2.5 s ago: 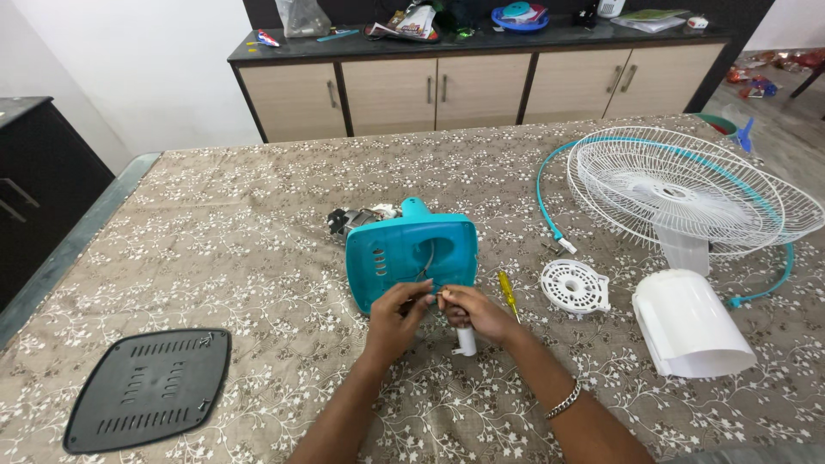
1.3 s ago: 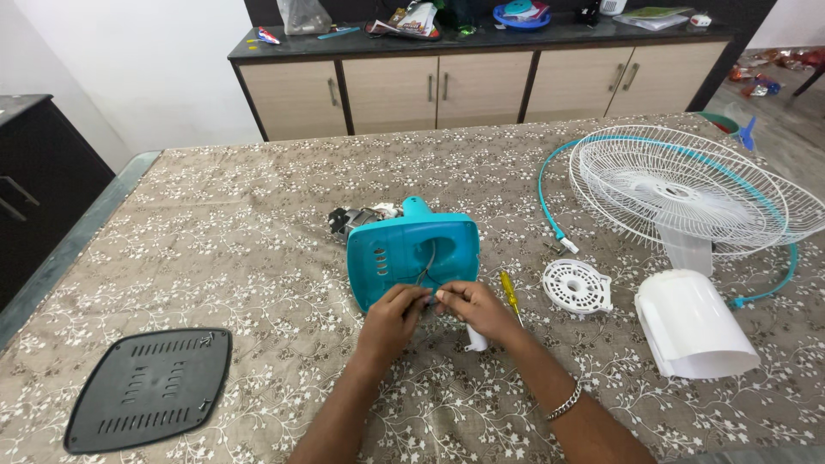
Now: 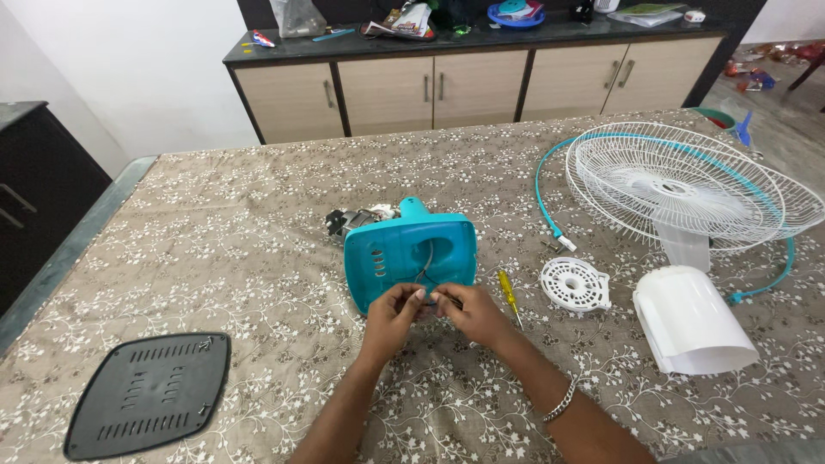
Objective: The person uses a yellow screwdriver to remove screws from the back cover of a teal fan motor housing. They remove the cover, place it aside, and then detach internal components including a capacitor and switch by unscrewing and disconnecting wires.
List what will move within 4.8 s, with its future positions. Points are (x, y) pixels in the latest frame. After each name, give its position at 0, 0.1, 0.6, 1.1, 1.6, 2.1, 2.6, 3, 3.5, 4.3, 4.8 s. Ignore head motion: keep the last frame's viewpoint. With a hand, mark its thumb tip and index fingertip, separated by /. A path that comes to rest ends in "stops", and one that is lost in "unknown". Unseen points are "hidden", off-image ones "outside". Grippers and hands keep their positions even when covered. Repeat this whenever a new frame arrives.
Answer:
white cylindrical capacitor with wires: (479, 343) (479, 343) (470, 340) (477, 338) (459, 332) (441, 325) (438, 324) (433, 335) (446, 337) (445, 327) (450, 336)
left hand: (422, 293)/(425, 291) (420, 299)/(422, 288) (420, 298)/(419, 295) (418, 295)/(418, 284) (422, 298)/(421, 299) (437, 311)/(428, 286) (429, 305)/(425, 284) (429, 300)/(429, 294) (422, 294)/(425, 299) stops
right hand: (436, 299)/(433, 301) (438, 296)/(432, 302) (433, 303)/(430, 308) (440, 295)/(433, 298) (434, 305)/(434, 296) (436, 297)/(432, 293) (443, 286)/(439, 282) (439, 291)/(436, 290) (438, 292)/(435, 292) (447, 279)/(436, 283) (446, 279)/(436, 288)

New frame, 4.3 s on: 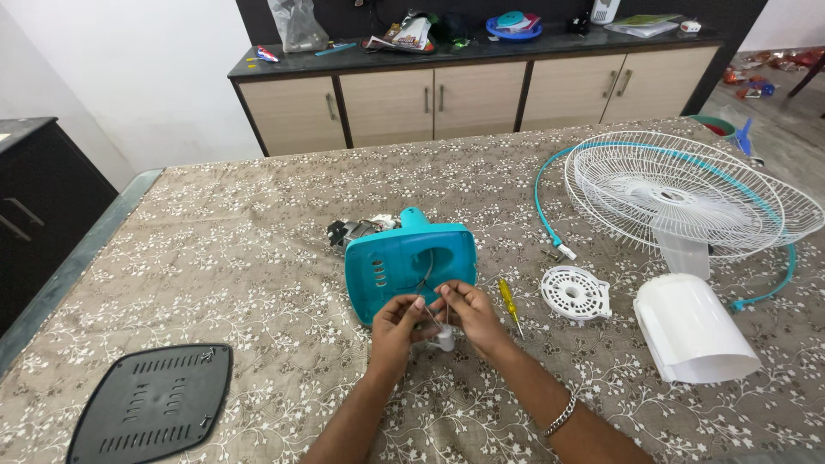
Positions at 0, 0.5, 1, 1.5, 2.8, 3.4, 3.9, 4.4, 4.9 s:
left hand: (418, 301)/(424, 301) (420, 302)/(425, 301) (414, 306)/(418, 300) (406, 302)/(407, 296) (416, 305)/(419, 307) (413, 304)/(411, 314) (402, 297)/(410, 302) (418, 308)/(422, 304) (410, 303)/(416, 303)
right hand: (447, 290)/(437, 293) (446, 290)/(437, 298) (429, 306)/(446, 308) (427, 310)/(446, 312) (428, 312)/(432, 312) (425, 315)/(425, 308) (427, 311)/(442, 321) (428, 309)/(453, 312) (428, 315)/(429, 315)

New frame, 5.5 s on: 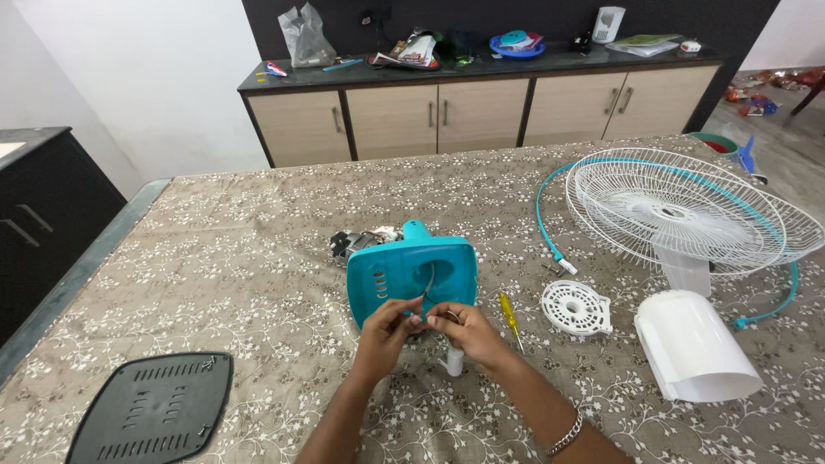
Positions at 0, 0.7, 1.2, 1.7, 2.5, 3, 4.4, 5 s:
left hand: (416, 320)/(420, 305) (419, 325)/(423, 322) (419, 321)/(420, 318) (422, 326)/(429, 314) (423, 312)/(415, 311) (419, 326)/(424, 307) (413, 329)/(421, 325) (419, 325)/(422, 317)

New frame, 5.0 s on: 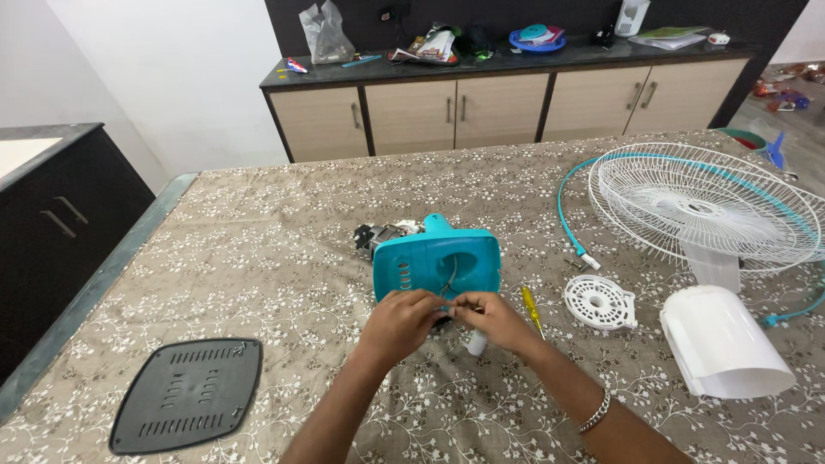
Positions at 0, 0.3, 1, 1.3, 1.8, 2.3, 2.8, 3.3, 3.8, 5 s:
white cylindrical capacitor with wires: (477, 343) (478, 345) (486, 354) (486, 349) hidden hidden hidden (494, 368) stops
left hand: (439, 316)/(442, 308) (431, 321)/(437, 317) (459, 329)/(455, 314) (443, 309)/(449, 302) (442, 314)/(437, 300) (440, 315)/(438, 312) (438, 317)/(440, 317) (432, 325)/(433, 317) stops
right hand: (454, 312)/(450, 315) (450, 316)/(449, 317) (451, 329)/(453, 305) (447, 320)/(452, 301) (458, 308)/(455, 302) (453, 315)/(452, 316) (448, 323)/(451, 314) (451, 325)/(449, 330) stops

